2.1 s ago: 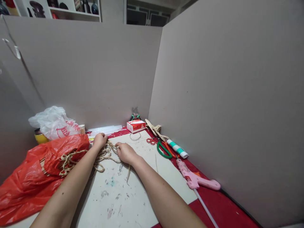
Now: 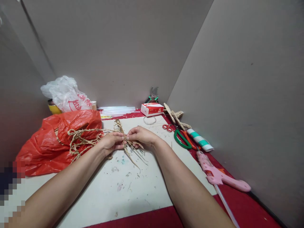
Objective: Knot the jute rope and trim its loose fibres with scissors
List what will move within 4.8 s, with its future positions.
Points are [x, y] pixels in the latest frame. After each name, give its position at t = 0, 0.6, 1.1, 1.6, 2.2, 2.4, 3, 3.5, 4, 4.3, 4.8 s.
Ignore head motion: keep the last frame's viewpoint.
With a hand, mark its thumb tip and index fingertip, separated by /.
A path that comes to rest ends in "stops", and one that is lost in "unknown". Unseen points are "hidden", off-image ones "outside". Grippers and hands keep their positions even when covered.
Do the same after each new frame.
left hand: [125, 139]/[124, 136] [124, 140]/[124, 137] [122, 134]/[123, 135] [122, 131]/[123, 130] [124, 133]/[123, 135] [123, 134]/[125, 135] [124, 137]/[126, 134] [126, 139]/[125, 133] [125, 139]/[123, 141] [123, 139]/[120, 142] [124, 148]/[126, 151]
right hand: [125, 139]/[128, 139] [126, 139]/[129, 139] [125, 137]/[127, 137] [126, 133]/[130, 133] [121, 141]/[119, 144] [124, 127]/[125, 132] [122, 137]/[122, 135] [121, 135]/[126, 142] [124, 139]/[129, 141] [124, 140]/[128, 142] [126, 140]/[132, 141]

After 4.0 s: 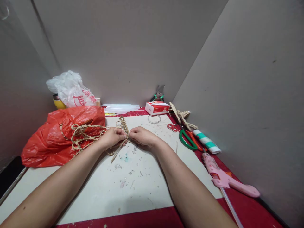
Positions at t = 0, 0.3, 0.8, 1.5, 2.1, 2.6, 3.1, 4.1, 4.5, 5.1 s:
left hand: [129, 137]/[127, 138] [127, 136]/[124, 139] [127, 145]/[129, 148] [130, 133]/[130, 135] [129, 136]/[126, 140] [128, 136]/[125, 139] [128, 134]/[125, 135] [127, 134]/[123, 134] [125, 138]/[124, 135] [126, 130]/[122, 132]
right hand: [127, 136]/[133, 139] [127, 137]/[132, 140] [129, 138]/[136, 138] [130, 134]/[134, 135] [130, 139]/[135, 141] [130, 137]/[132, 143] [123, 142]/[121, 142] [122, 141]/[123, 146] [118, 137]/[122, 143] [119, 137]/[118, 141]

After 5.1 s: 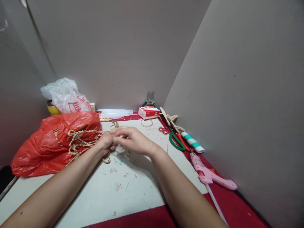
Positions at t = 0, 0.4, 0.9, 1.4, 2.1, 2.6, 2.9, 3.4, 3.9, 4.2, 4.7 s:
right hand: [114, 141]/[113, 144] [124, 135]/[126, 140] [127, 137]/[129, 141] [127, 141]/[128, 144] [128, 139]/[129, 142] [125, 137]/[130, 142] [125, 136]/[129, 140] [124, 134]/[130, 141] [121, 129]/[120, 132] [120, 135]/[119, 135] [121, 136]/[119, 133]

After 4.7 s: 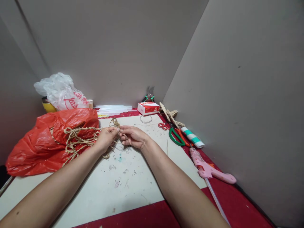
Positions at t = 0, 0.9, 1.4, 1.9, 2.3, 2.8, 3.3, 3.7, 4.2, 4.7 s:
single jute fibre strand: [167, 148] [167, 148] [167, 148] [169, 150] [146, 166] stops
left hand: [121, 128]/[120, 134] [122, 130]/[119, 134] [121, 132]/[118, 135] [120, 131]/[117, 135] [119, 131]/[116, 135] [119, 130]/[116, 135] [118, 131]/[119, 134] [116, 133]/[119, 134] [117, 137]/[119, 132] [129, 146]/[129, 142]
right hand: [120, 133]/[118, 130] [126, 128]/[125, 122] [145, 122]/[149, 125] [172, 154]/[171, 154] [138, 140]/[138, 141] [117, 132]/[121, 136] [121, 133]/[124, 136] [119, 133]/[122, 135] [119, 130]/[124, 131] [123, 132]/[124, 134]

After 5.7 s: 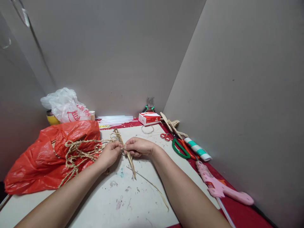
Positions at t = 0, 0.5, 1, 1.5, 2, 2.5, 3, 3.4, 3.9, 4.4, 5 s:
left hand: [123, 150]/[124, 151] [124, 148]/[123, 155] [124, 149]/[122, 154] [125, 148]/[117, 152] [125, 149]/[120, 152] stops
right hand: [125, 150]/[126, 154] [126, 152]/[125, 157] [128, 151]/[132, 155] [125, 156]/[125, 161] [124, 141]/[127, 148] [124, 140]/[127, 147] [121, 143]/[126, 150] [120, 146]/[125, 154] [119, 147]/[127, 152] [120, 147]/[125, 150] [123, 147]/[125, 149]

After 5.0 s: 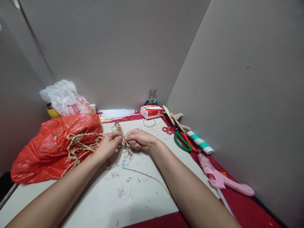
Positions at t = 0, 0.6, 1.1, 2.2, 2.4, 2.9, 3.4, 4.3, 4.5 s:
left hand: [123, 137]/[123, 139] [125, 141]/[124, 147] [125, 140]/[123, 145] [125, 142]/[121, 145] [126, 143]/[121, 145] [122, 143]/[121, 148] [129, 158]/[128, 159] [128, 143]/[124, 148] [128, 142]/[125, 148]
right hand: [125, 140]/[126, 142] [126, 144]/[129, 147] [126, 143]/[129, 145] [120, 139]/[125, 147] [122, 141]/[129, 147] [123, 143]/[126, 147] [123, 145]/[127, 147] [126, 145]/[126, 150] [129, 143]/[129, 148]

